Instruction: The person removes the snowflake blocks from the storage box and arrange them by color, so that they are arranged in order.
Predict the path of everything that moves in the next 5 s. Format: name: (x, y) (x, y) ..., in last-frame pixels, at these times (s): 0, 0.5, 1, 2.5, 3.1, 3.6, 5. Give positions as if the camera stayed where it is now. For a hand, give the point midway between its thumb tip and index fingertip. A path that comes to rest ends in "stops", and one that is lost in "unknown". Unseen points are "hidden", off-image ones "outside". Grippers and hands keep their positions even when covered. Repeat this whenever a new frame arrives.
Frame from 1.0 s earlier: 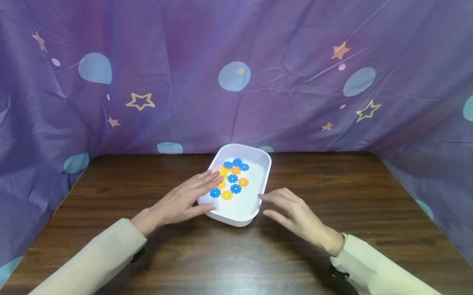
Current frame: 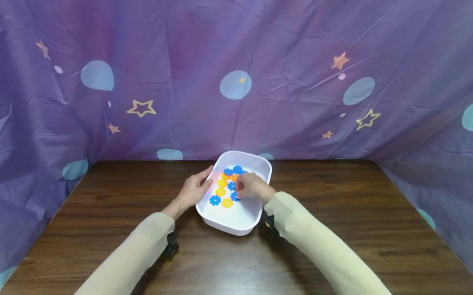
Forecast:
blue snowflake block: (235, 197) (234, 197) (234, 198) (293, 188) stops
right hand: (245, 193) (243, 195) (242, 195) (302, 187) (282, 175) (230, 191) (227, 200)

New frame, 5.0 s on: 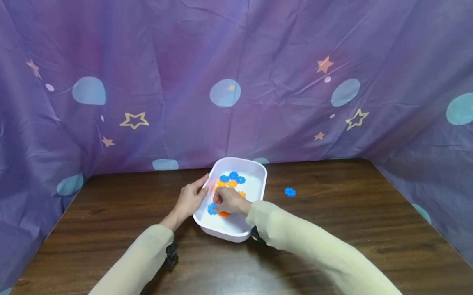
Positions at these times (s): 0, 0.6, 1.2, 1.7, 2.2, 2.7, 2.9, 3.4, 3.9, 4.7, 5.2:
blue snowflake block: (213, 209) (218, 194) (303, 185) (305, 191) stops
right hand: (223, 205) (231, 191) (310, 182) (314, 189) (311, 185) (257, 174) (244, 178) (238, 187) (239, 189) (238, 192) (238, 193)

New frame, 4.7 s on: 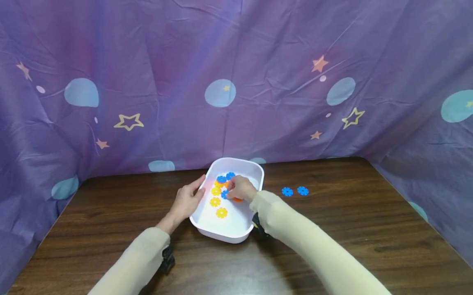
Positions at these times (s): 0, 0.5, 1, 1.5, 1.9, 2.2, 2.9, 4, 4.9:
blue snowflake block: (225, 194) (225, 195) (224, 196) (221, 197) (217, 187) (230, 174) (310, 184) (318, 189) hidden
right hand: (235, 193) (235, 194) (235, 195) (233, 194) (230, 185) (243, 173) (317, 182) (327, 190) (309, 177)

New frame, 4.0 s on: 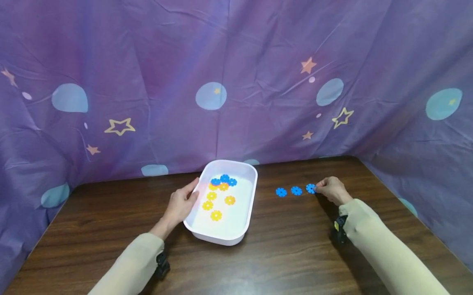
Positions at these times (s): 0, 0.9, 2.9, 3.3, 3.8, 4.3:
blue snowflake block: (232, 182) (232, 182) (231, 182) (230, 183) (225, 183) (221, 183)
right hand: (320, 189) (302, 177) (240, 182) (239, 184) (237, 184) (231, 179)

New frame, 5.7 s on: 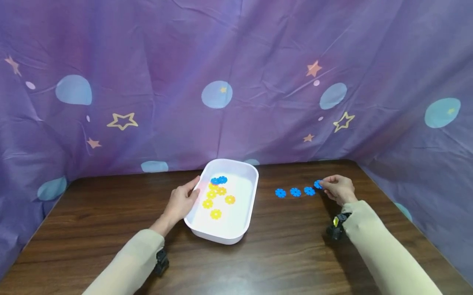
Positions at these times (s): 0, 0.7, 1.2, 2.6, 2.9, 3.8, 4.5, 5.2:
right hand: (325, 182) (329, 189) (330, 189) (234, 165) (233, 174) (231, 178) (230, 181) (228, 180)

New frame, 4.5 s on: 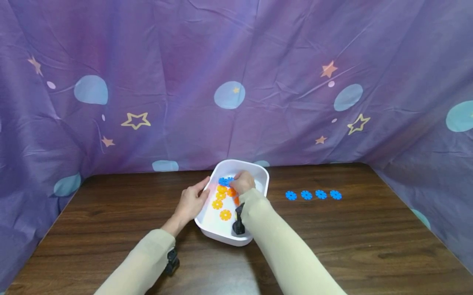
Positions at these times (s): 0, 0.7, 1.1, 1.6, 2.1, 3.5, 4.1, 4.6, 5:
blue snowflake block: (230, 181) (228, 181) (225, 175) (231, 162) (289, 169) (351, 194) stops
right hand: (239, 182) (237, 180) (235, 176) (242, 163) (297, 169) (357, 196) (357, 194) (319, 170) (265, 154)

